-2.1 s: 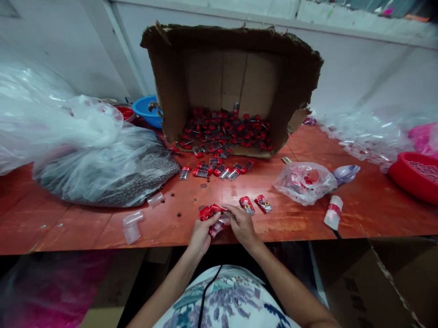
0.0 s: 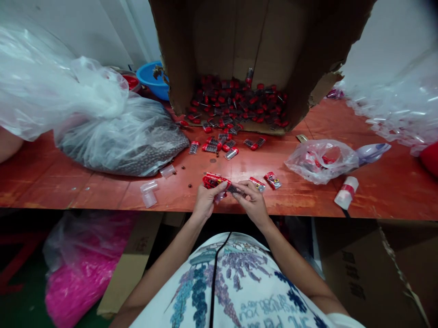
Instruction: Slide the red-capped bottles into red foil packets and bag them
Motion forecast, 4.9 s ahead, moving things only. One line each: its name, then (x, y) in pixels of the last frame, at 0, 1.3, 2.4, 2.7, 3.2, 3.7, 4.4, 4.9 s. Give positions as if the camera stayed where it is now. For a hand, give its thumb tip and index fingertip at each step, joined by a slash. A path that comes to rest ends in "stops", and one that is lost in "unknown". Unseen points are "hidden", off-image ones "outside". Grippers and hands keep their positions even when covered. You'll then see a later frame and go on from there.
bunch of red foil packets: (212, 181) (214, 181) (219, 179) (218, 180) (218, 179) (215, 180) (221, 184) (226, 189)
red-capped bottle: (233, 188) (237, 189) (242, 188) (242, 190) (242, 188) (240, 189) (245, 191) (242, 188)
left hand: (227, 184)/(222, 179) (232, 189)/(225, 182) (235, 188)/(229, 182) (234, 187)/(227, 183) (234, 188)/(225, 178) (232, 187)/(225, 182) (237, 192)/(230, 187) (237, 188)/(237, 188)
right hand: (236, 194)/(231, 184) (236, 196)/(234, 186) (239, 194)/(240, 186) (239, 195)/(240, 187) (240, 195)/(242, 187) (238, 196)/(240, 188) (238, 196)/(243, 180) (240, 196)/(241, 184)

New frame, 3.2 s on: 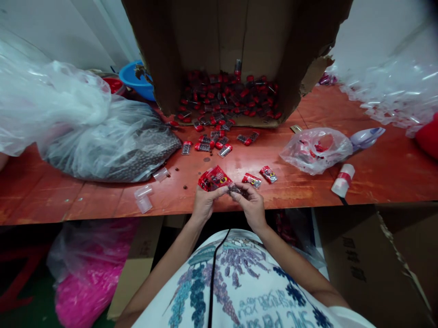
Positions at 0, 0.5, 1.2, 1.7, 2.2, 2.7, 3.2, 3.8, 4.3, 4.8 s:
bunch of red foil packets: (210, 179) (207, 181) (214, 184) (219, 188) (218, 189) (202, 187) (197, 186) (202, 185) stops
red-capped bottle: (233, 188) (231, 189) (236, 191) (234, 187) (249, 180) stops
red-capped bottle: (225, 150) (225, 150) (225, 150) (225, 150) (225, 150) (225, 150) (221, 164) (221, 185) (225, 185) (223, 188)
left hand: (226, 187)/(218, 177) (225, 186)/(218, 182) (230, 191)/(223, 186) (231, 186)/(231, 186) (223, 185)/(222, 178) (207, 180)/(202, 177) (199, 177)/(197, 177) (207, 177)/(204, 176) stops
right hand: (234, 194)/(235, 185) (232, 195)/(233, 187) (232, 195)/(236, 178) (235, 195)/(235, 182) (249, 184)/(249, 176) (221, 162)/(217, 159) (220, 168)/(219, 164) (220, 190)/(220, 179) (224, 189)/(225, 179) (220, 194)/(222, 183)

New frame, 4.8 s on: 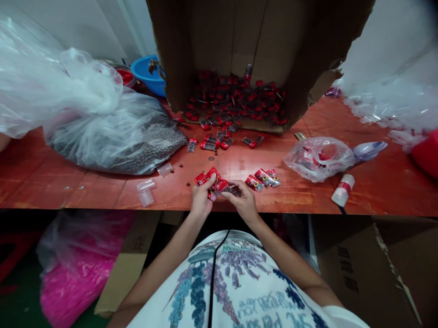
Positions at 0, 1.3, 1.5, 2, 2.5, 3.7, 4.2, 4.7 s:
red-capped bottle: (228, 188) (234, 188) (234, 188) (233, 189) (237, 188) stops
left hand: (216, 176)/(212, 175) (225, 183)/(218, 181) (225, 183)/(218, 178) (226, 183)/(219, 179) (229, 186)/(222, 181) stops
right hand: (225, 193)/(227, 182) (230, 193)/(231, 184) (231, 194)/(230, 185) (232, 195)/(230, 186) (232, 193)/(235, 184) (235, 191)/(236, 181) (235, 193)/(236, 179) (233, 194)/(235, 182)

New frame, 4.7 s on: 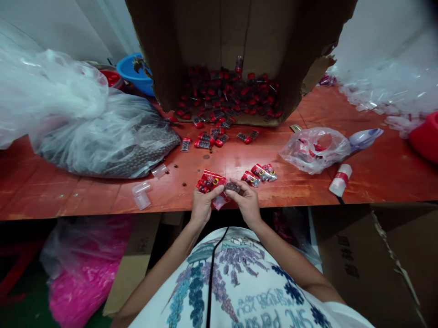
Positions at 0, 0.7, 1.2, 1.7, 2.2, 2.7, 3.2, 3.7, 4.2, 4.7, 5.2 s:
red-capped bottle: (231, 186) (228, 189) (229, 189) (229, 188) (231, 184) (233, 190) (228, 187) (222, 185) (228, 187) (228, 187) (249, 178)
left hand: (223, 187)/(218, 182) (221, 187)/(213, 177) (220, 186)/(209, 173) (223, 188)/(213, 173) (214, 181)/(211, 184) (224, 186)/(217, 189) (225, 186)/(220, 190) (221, 184)/(218, 192) (223, 184)/(219, 191) (224, 184)/(221, 192) (216, 180)/(216, 174)

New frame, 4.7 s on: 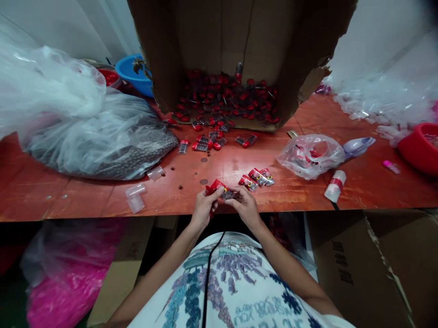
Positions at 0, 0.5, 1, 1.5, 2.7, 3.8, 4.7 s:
bunch of red foil packets: (211, 191) (208, 191) (200, 191) (188, 190) (202, 187) (204, 181) (204, 182)
red-capped bottle: (224, 191) (246, 182) stops
red-capped bottle: (219, 144) (219, 144) (219, 144) (216, 151) (230, 186) (228, 189) (227, 191)
left hand: (221, 188)/(218, 196) (213, 184)/(213, 177) (207, 183)/(203, 181) (191, 177)/(189, 177) (211, 179)/(207, 178) (218, 185)/(214, 178) (219, 187)/(212, 189)
right hand: (228, 199)/(228, 189) (227, 192)/(226, 186) (212, 182)/(207, 177) (221, 153)/(216, 150) (228, 192)/(227, 178) (228, 196)/(226, 184) (224, 197)/(226, 189)

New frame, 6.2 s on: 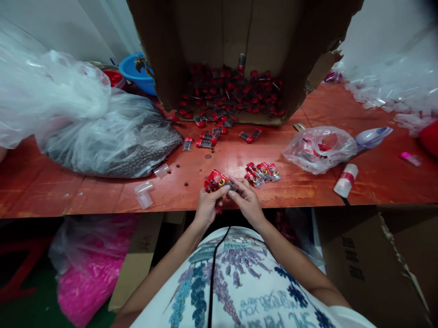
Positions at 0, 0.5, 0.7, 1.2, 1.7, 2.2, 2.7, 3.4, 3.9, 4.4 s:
bunch of red foil packets: (212, 183) (217, 188) (214, 192) (214, 182) (205, 182) (204, 184) stops
red-capped bottle: (230, 186) (232, 184) (247, 178) (234, 177) stops
red-capped bottle: (246, 137) (246, 137) (246, 137) (246, 137) (243, 134) (227, 156) (224, 166) (224, 185) (221, 189) (226, 192)
left hand: (228, 186)/(224, 187) (229, 185)/(229, 187) (222, 184)/(222, 179) (223, 184)/(220, 180) (212, 179)/(210, 177) (209, 179)/(207, 177) (204, 179)/(203, 179) (211, 180)/(208, 179) (213, 181)/(210, 179) (215, 183)/(212, 180)
right hand: (232, 191)/(230, 177) (235, 189)/(234, 181) (247, 182)/(248, 173) (226, 185)/(222, 177) (242, 142)/(240, 134) (226, 159)/(227, 152) (224, 171)/(221, 157) (226, 191)/(220, 175) (228, 194)/(223, 182) (229, 198)/(226, 182)

